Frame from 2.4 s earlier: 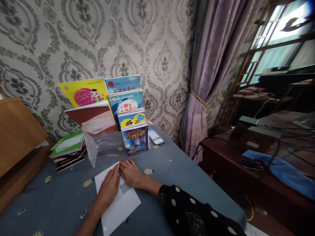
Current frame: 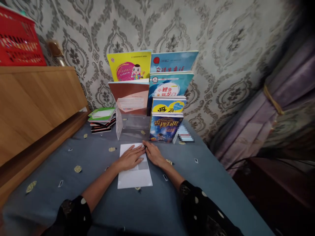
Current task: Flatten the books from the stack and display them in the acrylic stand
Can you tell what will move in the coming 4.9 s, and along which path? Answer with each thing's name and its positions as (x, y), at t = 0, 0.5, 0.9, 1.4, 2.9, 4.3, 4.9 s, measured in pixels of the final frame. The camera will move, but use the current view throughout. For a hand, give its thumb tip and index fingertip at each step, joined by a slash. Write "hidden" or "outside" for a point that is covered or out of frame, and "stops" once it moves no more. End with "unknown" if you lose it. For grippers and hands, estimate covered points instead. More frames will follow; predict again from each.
left hand: (143, 159)/(147, 151) (139, 155)/(139, 147) (138, 152)/(135, 145) (144, 153)/(144, 144) (147, 170)/(153, 162) (134, 193)/(143, 181) (133, 189)/(139, 180)
right hand: (147, 148)/(142, 141) (145, 149)/(140, 143) (145, 147)/(141, 141) (145, 147)/(142, 141) (144, 148)/(141, 144) (142, 152)/(140, 146) (129, 161)/(123, 155)

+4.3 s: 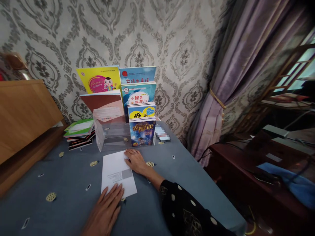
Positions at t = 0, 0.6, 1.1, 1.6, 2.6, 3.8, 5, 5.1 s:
thin white booklet with a grey patch: (118, 173) (118, 173) (118, 173) (118, 173) (119, 172) (106, 108) stops
left hand: (119, 205)/(126, 189) (118, 201)/(123, 189) (119, 202)/(124, 191) (114, 200)/(120, 186) (115, 167)/(115, 160) (98, 110)/(96, 110) (97, 110)/(97, 107) (97, 110)/(97, 107)
right hand: (125, 159)/(123, 154) (112, 171)/(105, 167) (108, 164)/(110, 154) (118, 180)/(119, 166) (125, 180)/(125, 162) (118, 107)/(115, 103) (118, 118)/(119, 105) (118, 119)/(119, 106)

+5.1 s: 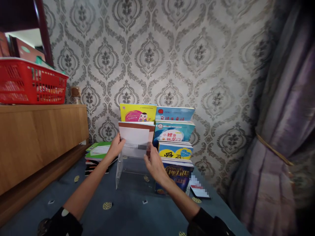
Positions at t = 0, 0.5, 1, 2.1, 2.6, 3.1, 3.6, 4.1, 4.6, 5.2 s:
green children's puzzle book: (99, 150) (99, 150) (101, 150) (100, 155) (86, 207) (87, 210) (87, 234) outside outside outside
left hand: (124, 139)/(125, 136) (123, 141)/(125, 136) (104, 162)/(105, 156) (97, 166)/(101, 164) outside/(88, 235) (89, 196)/(89, 185) (87, 217)/(86, 201) (113, 234)/(109, 211) (128, 230)/(123, 208) (135, 224)/(132, 203)
right hand: (145, 154)/(148, 140) (139, 178)/(140, 162) (127, 230)/(121, 209) (127, 230)/(118, 219) (125, 228)/(118, 218) (140, 234)/(133, 222) (148, 235)/(140, 223) (147, 234)/(140, 221) (148, 232)/(143, 218) (149, 233)/(144, 218)

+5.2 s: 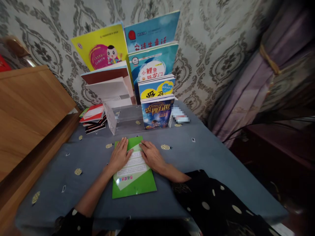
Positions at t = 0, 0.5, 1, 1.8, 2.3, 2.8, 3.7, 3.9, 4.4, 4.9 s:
left hand: (132, 149)/(129, 140) (136, 148)/(138, 139) (138, 146)/(144, 138) (138, 142)/(143, 136) (140, 143)/(145, 138) (140, 144)/(144, 139) (148, 170)/(153, 162) (152, 182)/(157, 174) (153, 194)/(159, 181) (141, 204)/(146, 188)
right hand: (141, 151)/(138, 145) (142, 151)/(138, 146) (142, 151)/(138, 146) (144, 152)/(139, 147) (146, 178)/(143, 158) (154, 189)/(147, 168) (152, 185)/(152, 155) (153, 184)/(151, 156) (156, 189)/(146, 169) (156, 190)/(146, 178)

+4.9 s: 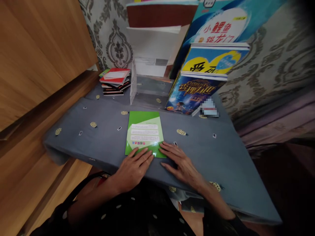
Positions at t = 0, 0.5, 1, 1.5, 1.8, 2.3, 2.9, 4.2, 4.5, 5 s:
green children's puzzle book: (145, 132) (145, 132) (145, 132) (145, 132) (145, 132) (145, 132) (145, 132) (145, 132) (134, 148) (140, 134)
left hand: (147, 166)/(154, 157) (127, 165)/(134, 156) (127, 162)/(135, 156) (127, 161)/(134, 155) (127, 160)/(134, 154) (133, 136)/(136, 130) (141, 116)/(143, 113) (162, 174)/(170, 152) (131, 182)/(147, 161) (128, 130)/(132, 125)
right hand: (163, 162)/(157, 149) (138, 168)/(130, 155) (128, 149)/(120, 142) (129, 121)/(125, 117) (136, 117)/(132, 113) (148, 120)/(145, 113) (162, 122)/(158, 115) (160, 124)/(158, 117) (155, 147)/(153, 132) (156, 150)/(150, 148)

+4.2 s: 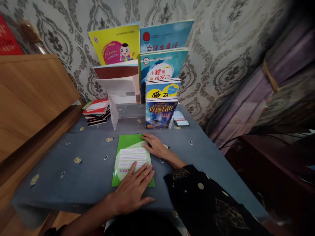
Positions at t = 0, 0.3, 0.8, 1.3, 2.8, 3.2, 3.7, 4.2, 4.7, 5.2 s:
green children's puzzle book: (132, 158) (122, 176) (121, 161) (141, 154) (138, 160) stops
left hand: (153, 199)/(156, 172) (125, 222)/(136, 188) (103, 163)/(107, 156) (128, 146)/(130, 141) (132, 143)/(133, 138) (144, 142)/(146, 137) (147, 140)/(151, 136) (149, 144)/(153, 141) (153, 156)/(158, 152) (159, 195)/(166, 185)
right hand: (143, 144)/(140, 138) (142, 170)/(137, 154) (140, 173)/(135, 173) (158, 164)/(160, 170) (151, 148)/(147, 143) (151, 148)/(146, 142) (154, 147)/(147, 141) (156, 142)/(151, 137) (154, 141)/(148, 138) (152, 144)/(147, 140)

